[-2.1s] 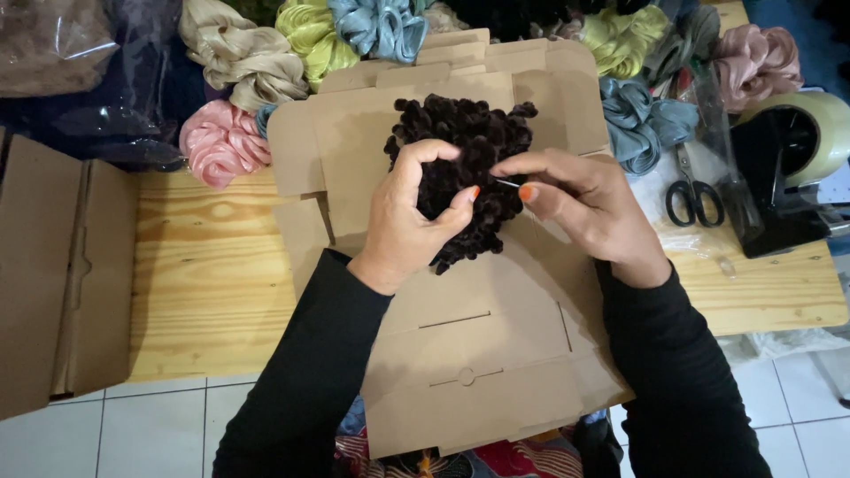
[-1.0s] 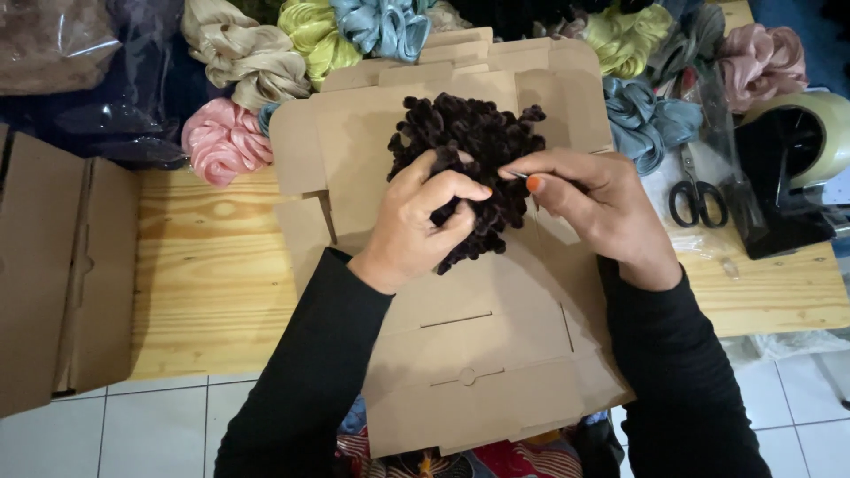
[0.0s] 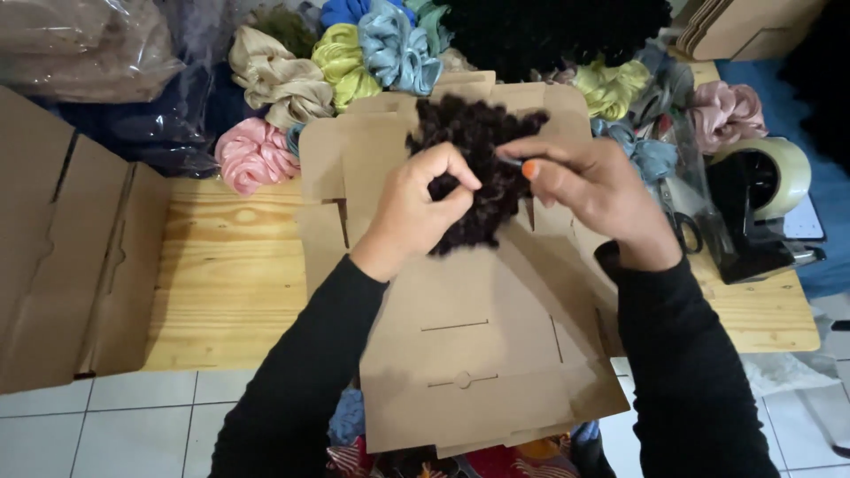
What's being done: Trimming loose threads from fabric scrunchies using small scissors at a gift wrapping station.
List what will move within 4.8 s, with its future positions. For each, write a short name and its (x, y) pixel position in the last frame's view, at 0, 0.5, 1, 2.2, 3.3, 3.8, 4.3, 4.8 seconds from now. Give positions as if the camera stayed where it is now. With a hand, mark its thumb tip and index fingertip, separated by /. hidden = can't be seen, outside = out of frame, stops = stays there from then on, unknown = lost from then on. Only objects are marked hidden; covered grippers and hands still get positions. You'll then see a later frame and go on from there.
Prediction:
dark brown fluffy scrunchie: (475, 162) (473, 133) (477, 137) (476, 137) (468, 135) stops
small metal thread snips: (518, 163) (515, 159) (506, 165) (502, 170) (511, 170) (502, 172) (506, 167) (499, 197)
left hand: (474, 188)/(476, 180) (477, 172)/(472, 158) (469, 183)/(466, 170) (486, 182)/(475, 175) (458, 173)/(476, 171) (481, 175)/(465, 165) (464, 170)/(456, 157) (465, 154)/(447, 157)
right hand: (530, 168)/(507, 153) (522, 159)/(498, 149) (516, 166)/(493, 160) (509, 172)/(491, 163) (516, 176)/(496, 158) (507, 176)/(491, 161) (515, 168)/(508, 128) (492, 193)/(473, 171)

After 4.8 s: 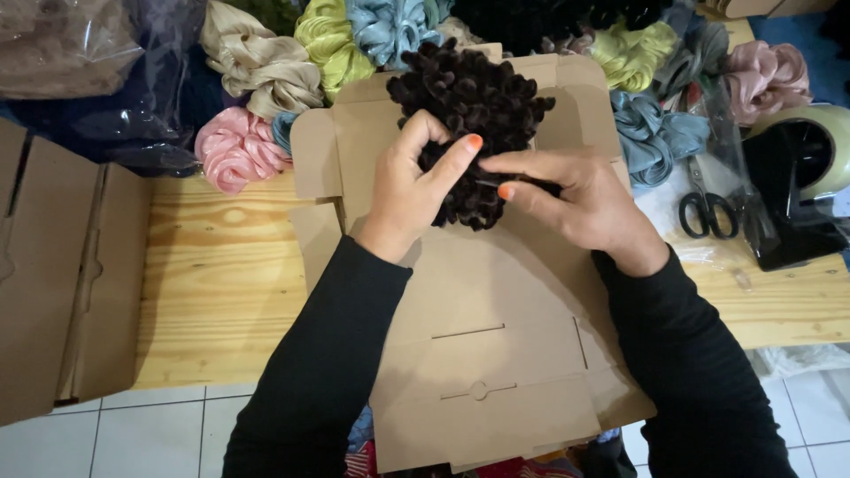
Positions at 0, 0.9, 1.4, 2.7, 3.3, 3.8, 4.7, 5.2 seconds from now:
dark brown fluffy scrunchie: (470, 122) (476, 121) (482, 122) (482, 125) (483, 126) (483, 125) (487, 136) (485, 136)
small metal thread snips: (511, 187) (527, 154) (523, 153) (525, 140) (551, 121) (534, 138) (515, 219) (520, 163)
left hand: (470, 139)/(450, 143) (465, 155)/(451, 116) (474, 172)/(485, 161) (486, 172)/(486, 160) (475, 175)/(478, 168) (490, 175)/(486, 158) (475, 152)/(453, 142) (489, 178)/(465, 140)
right hand: (503, 183)/(481, 159) (534, 158)/(510, 147) (531, 154)/(508, 134) (530, 148)/(519, 119) (557, 125)/(545, 92) (539, 144)/(528, 119) (527, 191)/(507, 165) (527, 166)/(503, 139)

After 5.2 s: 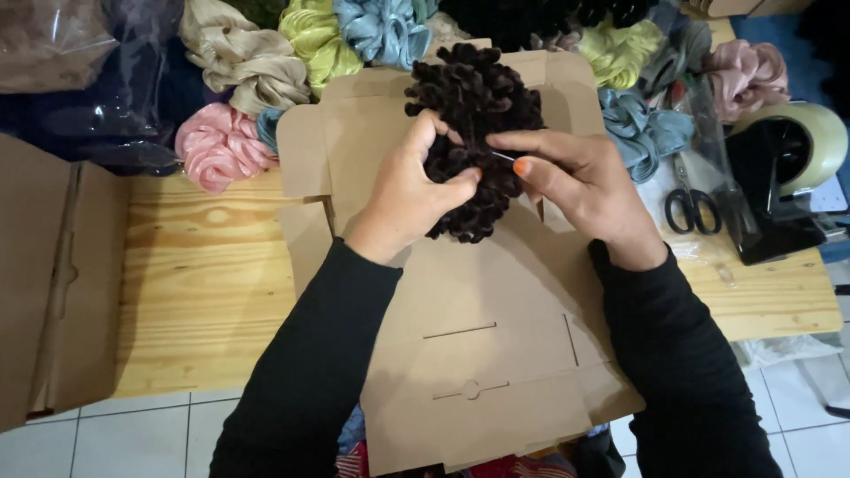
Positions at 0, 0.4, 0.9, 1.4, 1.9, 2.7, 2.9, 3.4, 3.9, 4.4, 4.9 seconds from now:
small metal thread snips: (511, 159) (511, 161) (504, 173) (505, 156) (518, 147) (504, 156) (514, 157) (505, 179) (509, 158) (521, 151) (507, 167)
left hand: (480, 175)/(456, 136) (474, 169)/(454, 134) (475, 151)/(461, 131) (484, 168)/(462, 135) (450, 161)/(447, 129) (481, 180)/(461, 163) (469, 169)/(453, 153) (443, 136)/(450, 141) (462, 164)/(448, 145) (452, 159)/(452, 147) (466, 159)/(443, 155)
right hand: (519, 163)/(494, 136) (517, 165)/(496, 156) (510, 172)/(489, 141) (514, 157)/(489, 154) (525, 151)/(500, 138) (515, 160)/(496, 151) (520, 158)/(500, 146) (512, 175)/(487, 148) (515, 155)/(490, 147) (528, 157)/(505, 134) (524, 169)/(498, 146)

